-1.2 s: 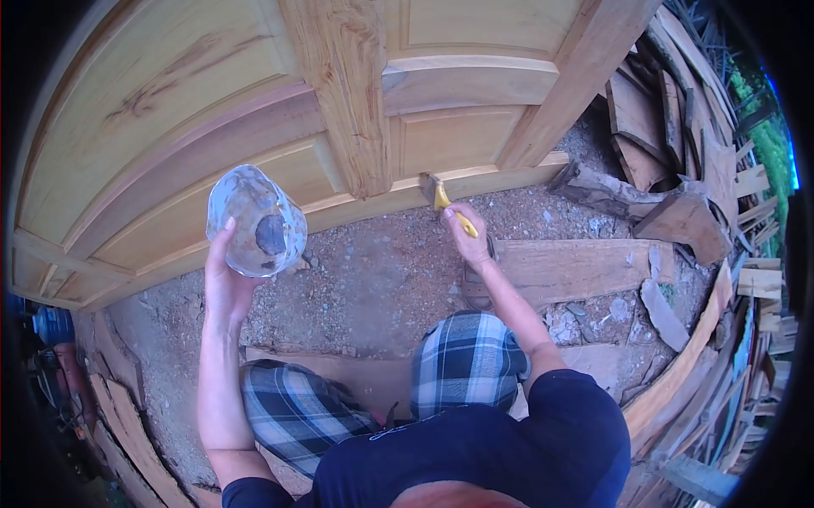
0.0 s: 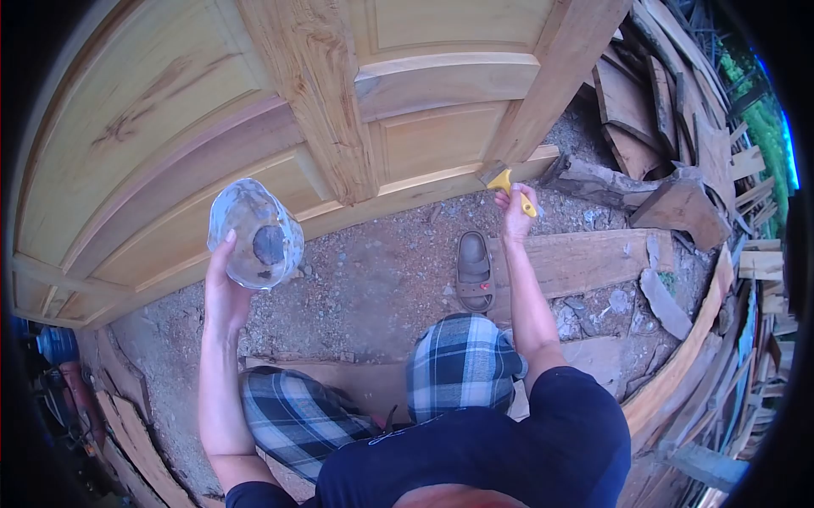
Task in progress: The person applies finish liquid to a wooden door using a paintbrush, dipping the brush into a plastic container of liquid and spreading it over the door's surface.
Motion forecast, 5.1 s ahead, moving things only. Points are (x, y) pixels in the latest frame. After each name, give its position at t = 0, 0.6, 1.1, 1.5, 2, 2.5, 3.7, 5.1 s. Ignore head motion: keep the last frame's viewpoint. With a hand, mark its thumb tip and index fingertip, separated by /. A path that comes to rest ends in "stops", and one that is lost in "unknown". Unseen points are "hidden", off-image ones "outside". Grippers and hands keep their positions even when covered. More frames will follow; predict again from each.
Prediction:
yellow-handled paintbrush: (506, 185) (493, 198) (343, 211) (597, 109) hidden (520, 188) (537, 204) (438, 207)
cut plastic container: (256, 234) (264, 230) (276, 220) (258, 227) (286, 214) (290, 214) (325, 217) (314, 217)
left hand: (227, 234)/(247, 222) (237, 229)/(254, 220) (254, 219)/(266, 209) (231, 230)/(248, 215) (265, 215)/(270, 206) (270, 214)/(273, 209) (313, 212)/(300, 205) (301, 211)/(296, 206)
right hand: (515, 186)/(513, 186) (491, 204)/(490, 200) (351, 249)/(349, 234) (595, 121)/(593, 120) unknown

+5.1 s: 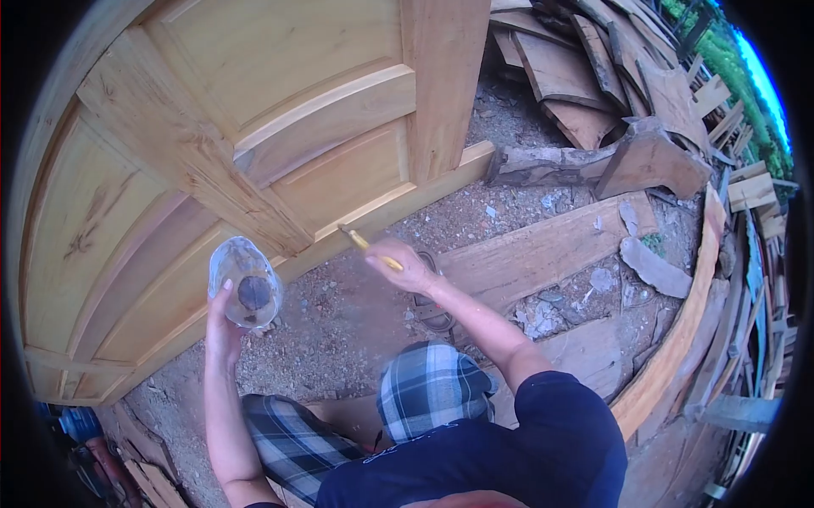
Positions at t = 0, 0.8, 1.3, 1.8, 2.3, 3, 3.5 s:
yellow-handled paintbrush: (362, 244) (226, 183) (98, 168) (143, 208) hidden (121, 218) (296, 285)
cut plastic container: (246, 283) (220, 286) (173, 296) (142, 319) (146, 314) (141, 322) (137, 331)
left hand: (227, 284)/(233, 275) (196, 293)/(206, 271) (150, 312)/(171, 286) (122, 337)/(146, 311) (127, 334)/(149, 313) (123, 340)/(145, 318) (118, 345)/(136, 321)
right hand: (371, 261)/(369, 255) (254, 193)/(249, 181) (116, 215)/(111, 206) (175, 244)/(165, 240) (29, 222)/(34, 206) (157, 268)/(154, 246) (312, 314)/(312, 308)

